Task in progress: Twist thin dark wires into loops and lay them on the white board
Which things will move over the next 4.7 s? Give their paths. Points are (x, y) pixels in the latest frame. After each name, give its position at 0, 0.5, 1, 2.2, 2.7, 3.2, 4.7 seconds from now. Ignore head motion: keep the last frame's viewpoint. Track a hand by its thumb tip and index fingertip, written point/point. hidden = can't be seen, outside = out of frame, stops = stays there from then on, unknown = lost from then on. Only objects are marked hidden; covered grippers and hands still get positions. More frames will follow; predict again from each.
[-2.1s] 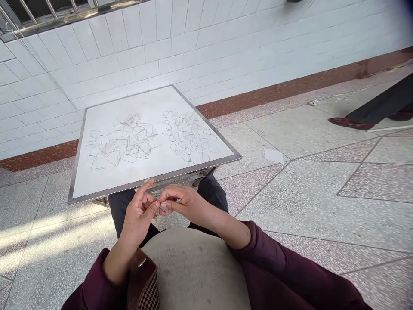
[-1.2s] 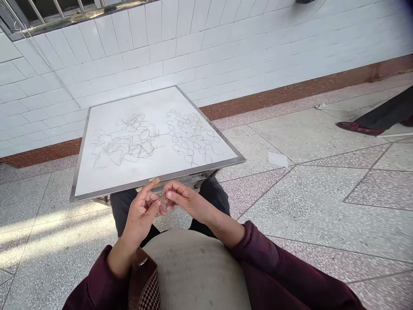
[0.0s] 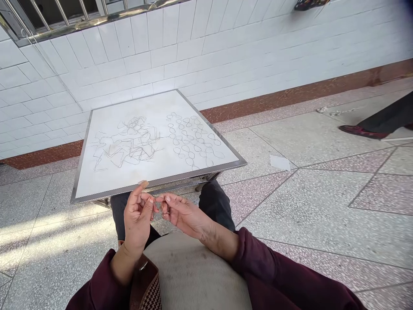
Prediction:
thin dark wire: (159, 204) (158, 205) (158, 204) (161, 214) (162, 211) (161, 210) (160, 206)
left hand: (152, 197)/(146, 183) (152, 197)/(145, 183) (153, 198)/(144, 181) (168, 211)/(157, 186) (167, 212)/(154, 185) (165, 211)/(149, 184) (155, 205)/(152, 189)
right hand: (166, 195)/(158, 199) (165, 199)/(158, 198) (164, 200)/(160, 200) (162, 204)/(158, 211) (164, 201)/(160, 205) (161, 205)/(156, 202) (163, 199)/(163, 201)

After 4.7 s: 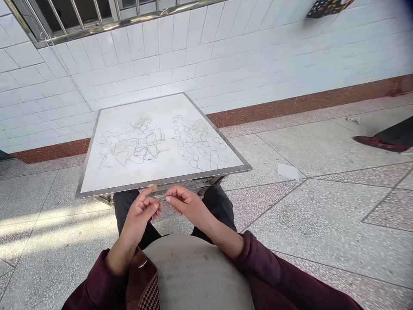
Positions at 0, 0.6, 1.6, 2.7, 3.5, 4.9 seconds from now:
left hand: (158, 202)/(156, 187) (158, 204)/(154, 188) (164, 206)/(160, 190) (165, 206)/(159, 187) (162, 206)/(159, 192) (165, 203)/(158, 189)
right hand: (166, 197)/(166, 198) (167, 196)/(163, 202) (166, 199)/(166, 202) (168, 197)/(170, 200) (174, 192)/(165, 197) (170, 199)/(162, 200)

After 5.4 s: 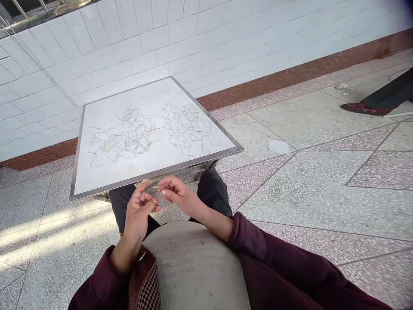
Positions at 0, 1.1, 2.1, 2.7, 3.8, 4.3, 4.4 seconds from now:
thin dark wire: (158, 195) (157, 199) (157, 202) stops
left hand: (157, 197)/(149, 182) (155, 198)/(150, 182) (158, 205)/(151, 182) (163, 211)/(157, 184) (160, 204)/(150, 181) stops
right hand: (161, 190)/(158, 188) (160, 194)/(157, 199) (160, 193)/(157, 197) (161, 199)/(158, 203) (161, 193)/(158, 193) stops

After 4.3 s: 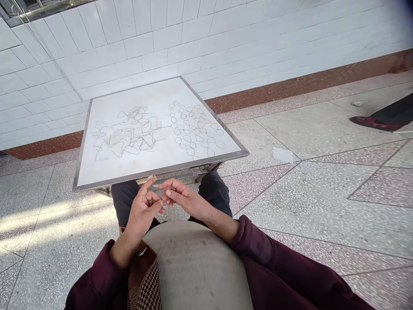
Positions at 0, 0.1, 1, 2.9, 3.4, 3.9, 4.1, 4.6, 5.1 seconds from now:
thin dark wire: (163, 201) (164, 200) (162, 206) (201, 104) (195, 102) (195, 100) (188, 106) stops
thin dark wire: hidden hidden hidden hidden hidden hidden hidden (148, 151) (139, 151)
left hand: (165, 199)/(155, 177) (165, 199)/(154, 177) (168, 203)/(158, 178) (103, 175)/(97, 172) unknown
right hand: (166, 191)/(162, 190) (166, 191)/(163, 189) (163, 191)/(162, 198) (201, 91)/(203, 92) (194, 93)/(196, 93) (196, 93)/(194, 97) (178, 112)/(175, 113) (144, 158)/(142, 160) (141, 158)/(140, 158)

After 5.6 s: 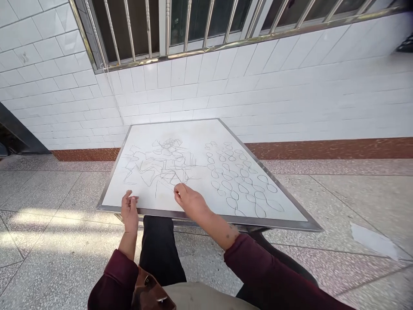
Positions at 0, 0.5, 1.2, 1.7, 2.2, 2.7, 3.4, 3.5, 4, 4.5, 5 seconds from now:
thin dark wire: (173, 186) (175, 210) (187, 239) (187, 236) (191, 243) (186, 242) (195, 239) (192, 242) (194, 250) (189, 247) (183, 241)
left hand: (133, 197)/(132, 190) (160, 207)/(154, 193) (189, 236)/(181, 213) (185, 247)/(181, 219) (186, 247)/(180, 219) (180, 255)/(175, 223) (193, 253)/(183, 219) (191, 253)/(182, 219) (199, 257)/(190, 222) (190, 243)/(184, 214) (183, 237)/(175, 209)
right hand: (179, 193)/(177, 195) (186, 210)/(185, 216) (195, 233)/(191, 239) (202, 233)/(199, 242) (204, 239)/(201, 248) (201, 244)/(197, 253) (213, 234)/(203, 228) (205, 240)/(199, 238) (207, 247)/(199, 250) (199, 247)/(193, 241) (194, 254)/(187, 237)

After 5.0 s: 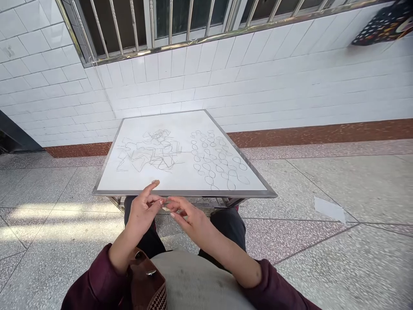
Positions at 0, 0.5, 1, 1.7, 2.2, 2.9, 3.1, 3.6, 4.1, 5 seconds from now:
thin dark wire: (164, 204) (160, 209) (163, 201) (161, 205) (167, 206) (174, 208) (176, 210) (175, 211) (176, 212) (177, 214)
left hand: (163, 200)/(158, 182) (156, 195)/(152, 184) (154, 194)/(152, 180) (162, 202)/(161, 194) (161, 200)/(157, 190) (175, 211)/(168, 194) (181, 217)/(176, 199) (175, 218)/(173, 194) (178, 219)/(165, 188) (173, 217)/(175, 203)
right hand: (172, 213)/(167, 201) (168, 228)/(160, 219) (170, 219)/(161, 217) (169, 219)/(164, 220) (175, 216)/(175, 208) (177, 203)/(174, 202) (178, 202)/(174, 205) (181, 205)/(177, 210) (184, 206)/(176, 206) (175, 217)/(170, 220)

